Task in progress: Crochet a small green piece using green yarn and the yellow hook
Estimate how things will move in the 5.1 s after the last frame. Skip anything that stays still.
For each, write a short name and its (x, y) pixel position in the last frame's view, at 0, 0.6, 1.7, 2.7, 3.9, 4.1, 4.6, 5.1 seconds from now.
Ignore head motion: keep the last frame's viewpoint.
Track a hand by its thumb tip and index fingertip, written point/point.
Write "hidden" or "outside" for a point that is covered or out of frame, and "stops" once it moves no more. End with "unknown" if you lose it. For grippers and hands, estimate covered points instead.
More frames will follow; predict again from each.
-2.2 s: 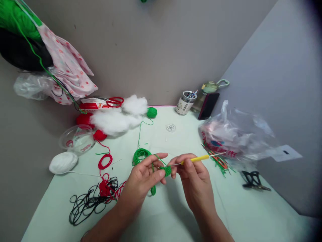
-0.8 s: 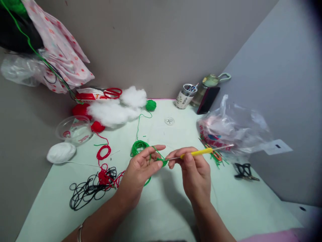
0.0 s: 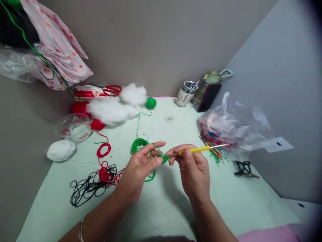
yellow crochet hook: (196, 150) (199, 161) (196, 156) (201, 164) (196, 149) (196, 164) (199, 159) (193, 155)
right hand: (184, 149)/(174, 152) (182, 158)/(172, 155) (177, 153)/(170, 153) (180, 157)/(171, 155) (185, 149)/(175, 153) (178, 160)/(168, 157) (182, 155)/(173, 155) (179, 152)/(171, 154)

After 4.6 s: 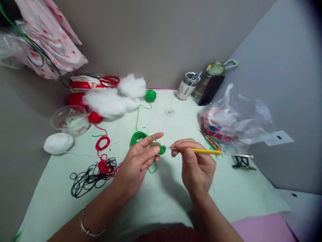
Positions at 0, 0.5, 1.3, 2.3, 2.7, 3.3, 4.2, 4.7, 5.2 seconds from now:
yellow crochet hook: (200, 151) (195, 147) (195, 143) (202, 152) (196, 149) (179, 167) (190, 149) (196, 142) (184, 173)
left hand: (163, 145)/(164, 135) (166, 148)/(167, 138) (167, 151)/(166, 139) (165, 148)/(165, 137) (167, 150)/(167, 136) (164, 146)/(163, 135) (165, 148)/(166, 136) stops
right hand: (183, 147)/(174, 148) (180, 145)/(171, 147) (179, 142)/(172, 143) (184, 148)/(175, 148) (181, 146)/(172, 147) (165, 154)/(158, 150) (176, 144)/(168, 144) (183, 142)/(175, 146) (170, 156)/(160, 154)

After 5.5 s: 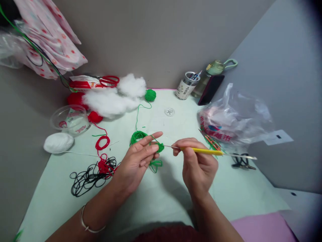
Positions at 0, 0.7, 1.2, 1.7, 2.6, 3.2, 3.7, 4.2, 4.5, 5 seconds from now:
yellow crochet hook: (202, 151) (194, 147) (193, 139) (193, 139) (191, 149) (191, 146) (195, 152) (195, 147) (197, 148) (180, 167)
right hand: (181, 147)/(173, 146) (176, 145)/(170, 145) (184, 138)/(177, 142) (183, 139)/(175, 143) (176, 144)/(168, 145) (176, 143)/(169, 144) (175, 149)/(166, 148) (177, 144)/(169, 146) (181, 144)/(172, 146) (166, 153)/(159, 148)

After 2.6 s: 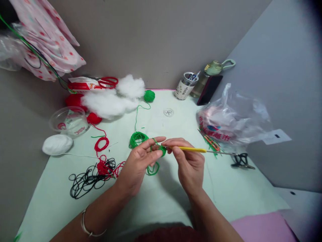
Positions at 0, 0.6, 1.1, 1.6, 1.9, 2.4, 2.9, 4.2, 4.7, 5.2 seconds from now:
yellow crochet hook: (190, 149) (190, 146) (194, 152) (194, 148) (196, 149) (179, 167) (190, 146) (196, 153) (181, 141) (179, 142)
small green crochet piece: (163, 151) (163, 152) (158, 151) (160, 151) (159, 149) (156, 150) (162, 151) (157, 148) (161, 151) (159, 154)
left hand: (164, 149)/(165, 138) (163, 149)/(165, 138) (161, 150)/(160, 137) (163, 148)/(163, 136) (161, 148)/(161, 137) (165, 148)/(163, 136) (163, 149)/(165, 138) (162, 145)/(164, 138) (166, 150)/(164, 140) (164, 148)/(157, 149)
right hand: (175, 144)/(167, 146) (175, 144)/(168, 145) (174, 150)/(166, 149) (176, 145)/(168, 147) (180, 145)/(171, 147) (165, 153)/(158, 149) (174, 143)/(167, 143) (176, 147)/(169, 144) (172, 139)/(165, 141) (168, 142)/(161, 143)

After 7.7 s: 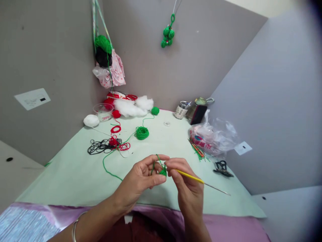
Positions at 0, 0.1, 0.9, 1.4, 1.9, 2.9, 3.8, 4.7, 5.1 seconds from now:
yellow crochet hook: (190, 176) (191, 176) (179, 195) (192, 178) (189, 173) (195, 169) (197, 180) (196, 169) (178, 202)
left hand: (169, 175)/(168, 158) (168, 174)/(168, 159) (164, 170)/(162, 158) (165, 166)/(165, 154) (166, 168)/(167, 157) stops
right hand: (172, 168)/(167, 167) (173, 168)/(168, 166) (165, 177)/(158, 170) (170, 169)/(163, 167) (174, 167)/(168, 166) (183, 167)/(173, 168) (179, 172)/(171, 172) (185, 167)/(175, 169) (170, 179)/(163, 172)

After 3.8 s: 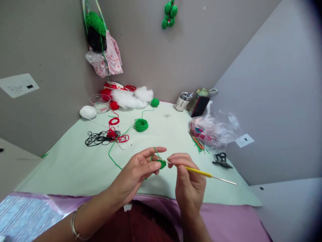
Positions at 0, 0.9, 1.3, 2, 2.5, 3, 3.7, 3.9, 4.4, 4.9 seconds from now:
yellow crochet hook: (197, 171) (197, 161) (177, 193) (204, 175) (195, 162) (203, 178) (193, 170) (196, 164) (181, 192) (195, 175)
left hand: (164, 160)/(165, 148) (164, 161)/(167, 151) (166, 161)/(166, 147) (164, 157)/(167, 150) (163, 162)/(166, 153) (165, 160)/(167, 150) (167, 162)/(168, 150) (167, 161)/(169, 153) (167, 165)/(166, 150) (168, 161)/(167, 148)
right hand: (179, 163)/(170, 164) (185, 159)/(175, 161) (169, 170)/(162, 164) (179, 164)/(173, 161) (183, 159)/(174, 161) (180, 167)/(172, 164) (178, 162)/(171, 161) (181, 160)/(172, 160) (168, 172)/(162, 166) (173, 165)/(166, 162)

